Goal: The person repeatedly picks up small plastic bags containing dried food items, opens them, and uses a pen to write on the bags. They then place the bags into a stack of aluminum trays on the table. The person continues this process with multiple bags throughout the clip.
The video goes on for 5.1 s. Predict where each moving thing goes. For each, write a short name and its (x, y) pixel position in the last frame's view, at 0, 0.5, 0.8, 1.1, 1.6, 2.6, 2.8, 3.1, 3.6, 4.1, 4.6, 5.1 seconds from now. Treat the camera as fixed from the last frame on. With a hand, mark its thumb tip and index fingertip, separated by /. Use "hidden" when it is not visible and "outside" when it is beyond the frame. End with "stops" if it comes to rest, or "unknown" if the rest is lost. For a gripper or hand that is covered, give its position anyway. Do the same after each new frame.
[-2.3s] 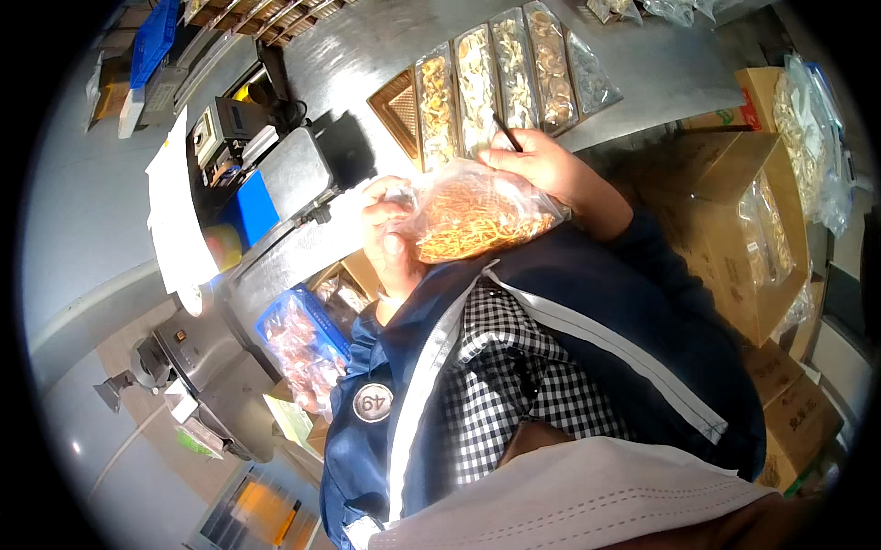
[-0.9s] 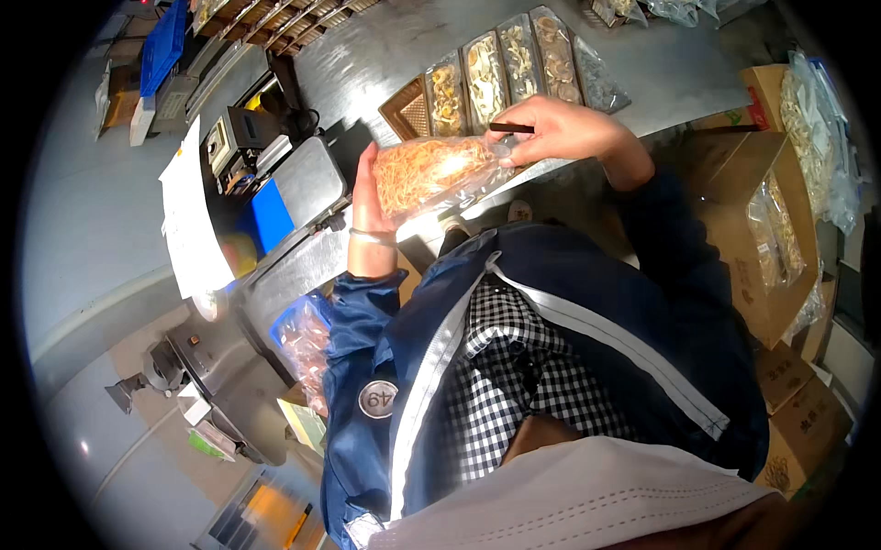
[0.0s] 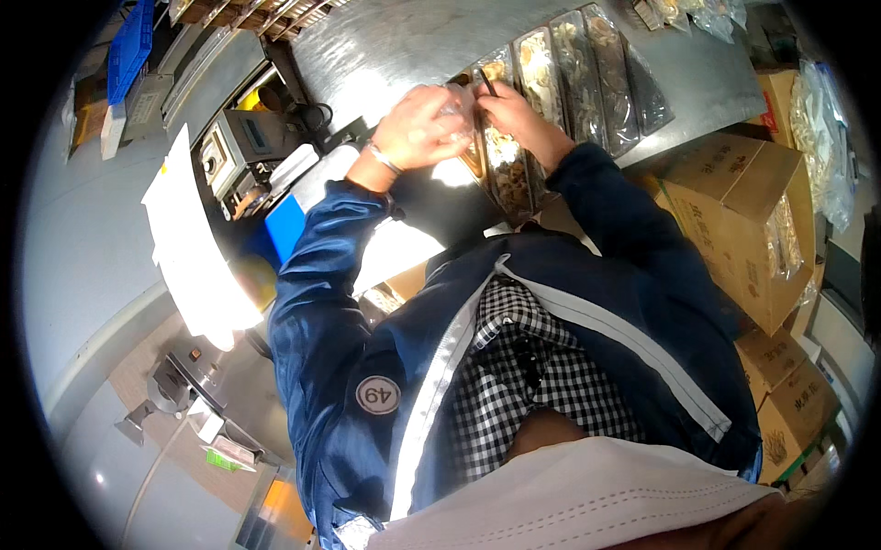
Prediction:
thin black pen-like tool: (487, 82) (493, 78) (485, 78) (466, 78) (466, 80) (449, 91) (464, 76) (459, 83) (453, 78) (658, 58) (632, 84) (643, 55)
clear bag of orange dried strands: (458, 113) (461, 126) (458, 119) (457, 119) (463, 121) (465, 122) (463, 117) (455, 110) (470, 116) (435, 98) (416, 71) (417, 67)
brown compartment tray of neatly tucked dried-food bags: (562, 99) (562, 99) (562, 99) (562, 99) (562, 99) (562, 99) (562, 99) (562, 99) (562, 99) (562, 99) (530, 75) (543, 69)
left hand: (466, 141)/(457, 129) (481, 110)/(480, 103) (470, 89)/(471, 80) (445, 55)/(457, 54) (462, 115)/(439, 100) (453, 109)/(441, 101) (456, 111)/(436, 99) (471, 117)/(426, 94) (484, 118)/(454, 87) (493, 119)/(471, 84) (457, 104)/(422, 80) (435, 104)/(401, 83)
right hand: (477, 105)/(470, 104) (486, 87)/(480, 104) (466, 86)/(466, 97) (455, 89)/(451, 81) (458, 91)/(458, 97) (449, 100)/(464, 98) (458, 87)/(466, 84) (460, 88)/(469, 87) (464, 86)/(465, 78) (652, 57)/(658, 66) (628, 82)/(636, 90) (631, 54)/(632, 63)

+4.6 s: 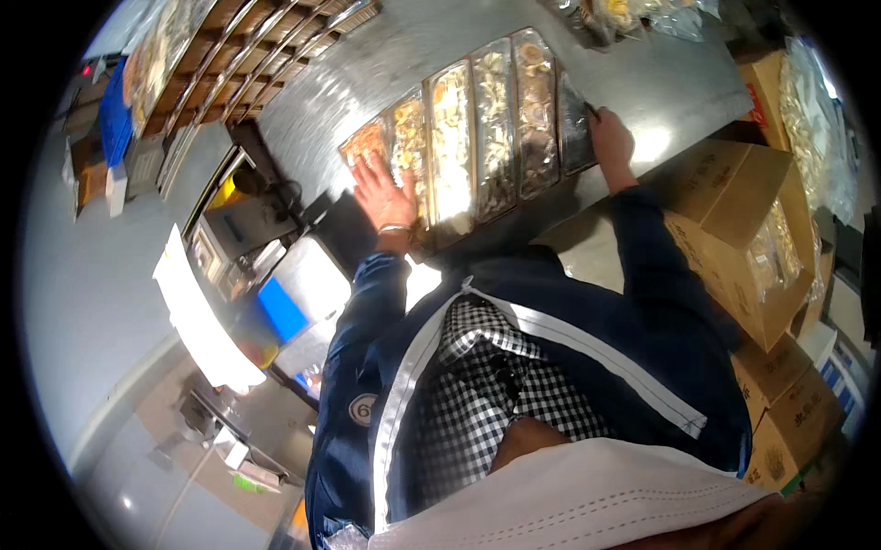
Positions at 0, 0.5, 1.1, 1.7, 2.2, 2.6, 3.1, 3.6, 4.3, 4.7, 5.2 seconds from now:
thin black pen-like tool: (592, 111) (598, 79) (603, 110) (617, 135) hidden hidden hidden hidden (718, 24) (711, 11) (691, 44)
clear bag of orange dried strands: (363, 144) (363, 141) (371, 148) (384, 161) (388, 154) (156, 87) (78, 123) (110, 93) hidden hidden hidden
brown compartment tray of neatly tucked dried-food bags: (468, 135) (482, 129) (474, 136) (481, 162) (484, 178) (276, 49) (159, 38) (173, 39) (136, 57) stops
brown compartment tray of loose dried-food bags: (633, 16) (633, 16) (633, 16) (633, 16) (633, 16) (633, 16) (633, 16) (633, 16) (633, 16) (633, 16) outside
left hand: (407, 170)/(370, 152) (386, 175)/(350, 160) (367, 190)/(367, 191) (378, 195)/(399, 211) (378, 191)/(405, 197) (171, 150)/(204, 122) (82, 133)/(96, 118) (100, 135)/(113, 125) (323, 55)/(335, 54) (449, 4)/(437, 27) (474, 14)/(461, 29)
right hand: (586, 111)/(598, 117) (583, 82)/(588, 89) (591, 108)/(599, 120) (605, 145)/(608, 154) (632, 166)/(615, 163) outside unknown

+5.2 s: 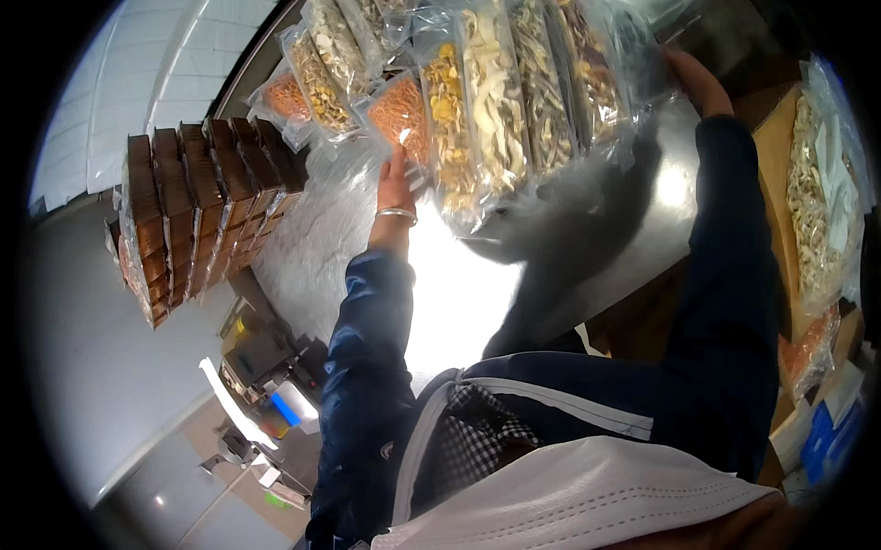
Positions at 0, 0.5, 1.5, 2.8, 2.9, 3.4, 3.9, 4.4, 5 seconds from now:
thin black pen-like tool: (677, 103) (635, 175) (490, 300) (327, 369) (351, 390) (353, 401) (338, 397) (322, 392) (357, 384)
brown compartment tray of loose dried-food bags: (512, 96) (468, 240) (388, 383) stops
clear bag of orange dried strands: (398, 115) (367, 271) (357, 288) (282, 457) (273, 446) (273, 497) (277, 518) (321, 511) (342, 534)
left hand: (397, 149)/(401, 152) (359, 292)/(371, 284) (397, 218)/(359, 204) (305, 367)/(308, 336) (286, 362)/(291, 334) (289, 391)/(293, 352) (296, 377)/(294, 357) (359, 407)/(340, 361) (382, 439)/(384, 405)
right hand: (660, 48)/(653, 64) (621, 189)/(617, 195) (482, 300)/(470, 293) (325, 374)/(320, 367) (341, 396)/(336, 386) (343, 406)/(340, 402) (361, 428)/(357, 424) (326, 407)/(316, 385) (365, 405)/(374, 397)

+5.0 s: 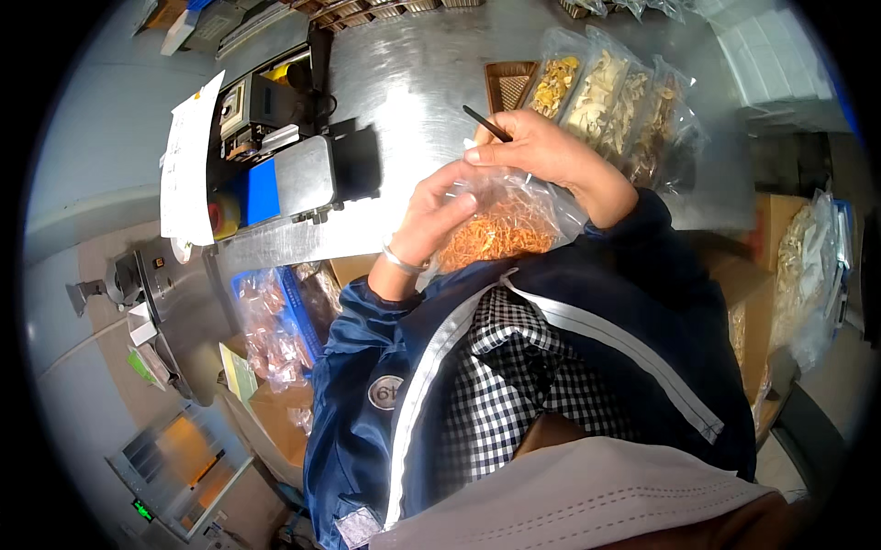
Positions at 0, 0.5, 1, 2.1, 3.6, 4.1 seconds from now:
thin black pen-like tool: (487, 124) (579, 124) (534, 109) (525, 148) (570, 151) (556, 196)
clear bag of orange dried strands: (502, 227) (488, 218) (470, 154) (448, 173) (482, 220) (472, 228)
left hand: (476, 201)/(489, 170) (454, 167)/(474, 164) (429, 109)/(474, 114) (392, 125)/(408, 128) (440, 272)/(417, 224) (417, 260)/(408, 215)
right hand: (469, 156)/(480, 157) (532, 151)/(520, 133) (523, 119)/(522, 105) (504, 155)/(505, 146) (561, 144)/(532, 129) (553, 237)/(518, 187)

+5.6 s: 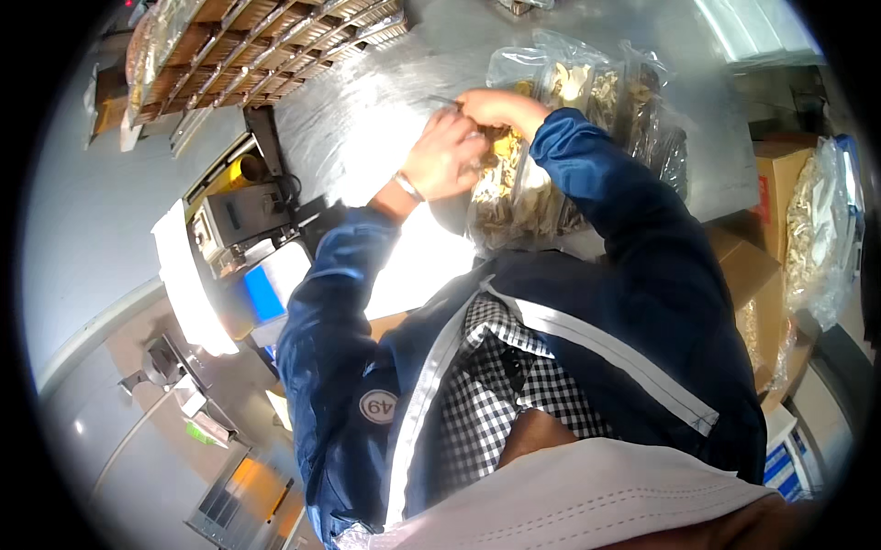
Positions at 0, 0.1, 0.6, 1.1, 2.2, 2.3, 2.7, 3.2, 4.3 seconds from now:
thin black pen-like tool: hidden hidden (503, 85) (488, 90) (476, 105) (474, 109) (473, 108) (496, 103) (517, 99)
brown compartment tray of loose dried-food bags: (571, 148) (571, 148) (571, 148) (571, 148) (571, 148) (571, 148) (553, 160) (562, 164) (588, 175)
clear bag of orange dried strands: (485, 135) (482, 137) (473, 143) (471, 154) (473, 161) (474, 164) (471, 161) (485, 157) (512, 139)
left hand: (473, 165)/(486, 147) (481, 140)/(489, 122) (505, 112)/(502, 88) (496, 131)/(476, 70) (456, 123)/(458, 130) (465, 121)/(461, 134) (423, 155)/(417, 136) (467, 151)/(466, 145) (516, 164)/(486, 140)
right hand: (469, 111)/(461, 108) (480, 91)/(473, 86) (494, 97)/(501, 103) (471, 110)/(492, 110) (472, 122)/(498, 118) (475, 125)/(495, 120) (482, 120)/(494, 118) (497, 115)/(509, 118) (525, 105)/(531, 103)

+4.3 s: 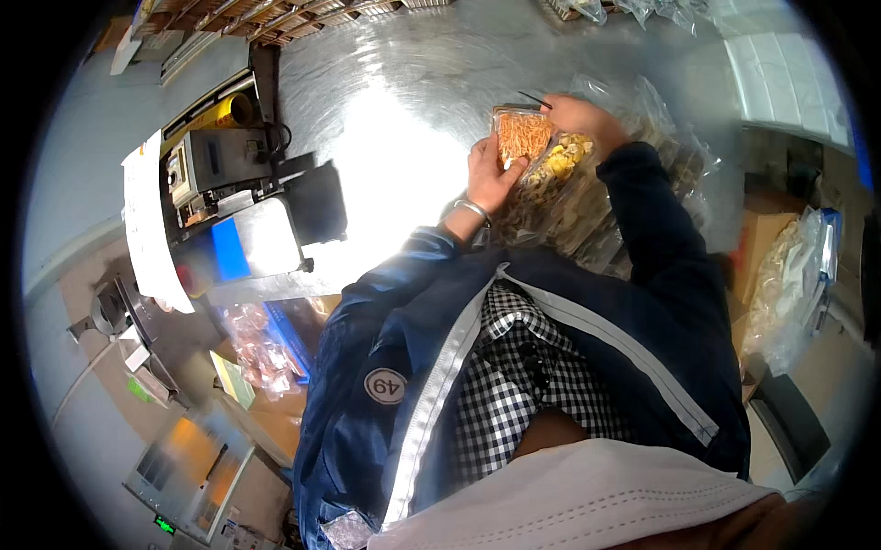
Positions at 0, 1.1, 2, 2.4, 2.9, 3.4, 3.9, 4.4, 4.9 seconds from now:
thin black pen-like tool: (535, 100) (523, 135) (536, 128) (532, 135) (524, 133) (502, 115) (526, 102) (533, 92) (620, 125)
clear bag of orange dried strands: (522, 137) (536, 157) (542, 156) (542, 158) (532, 155) (507, 145) (507, 137) stops
left hand: (522, 163)/(497, 133) (544, 188)/(519, 151) (525, 164)/(530, 163) (531, 169)/(532, 169) (516, 167)/(507, 167) (517, 171)/(495, 134) (519, 167)/(535, 128) (528, 160)/(537, 127) (525, 150)/(536, 123)
right hand: (543, 108)/(547, 107) (562, 150)/(524, 132) (566, 149)/(531, 132) (562, 154)/(529, 139) (548, 153)/(519, 134) (513, 123)/(508, 101) (545, 112)/(548, 112) (543, 110)/(545, 110) (602, 138)/(599, 131)

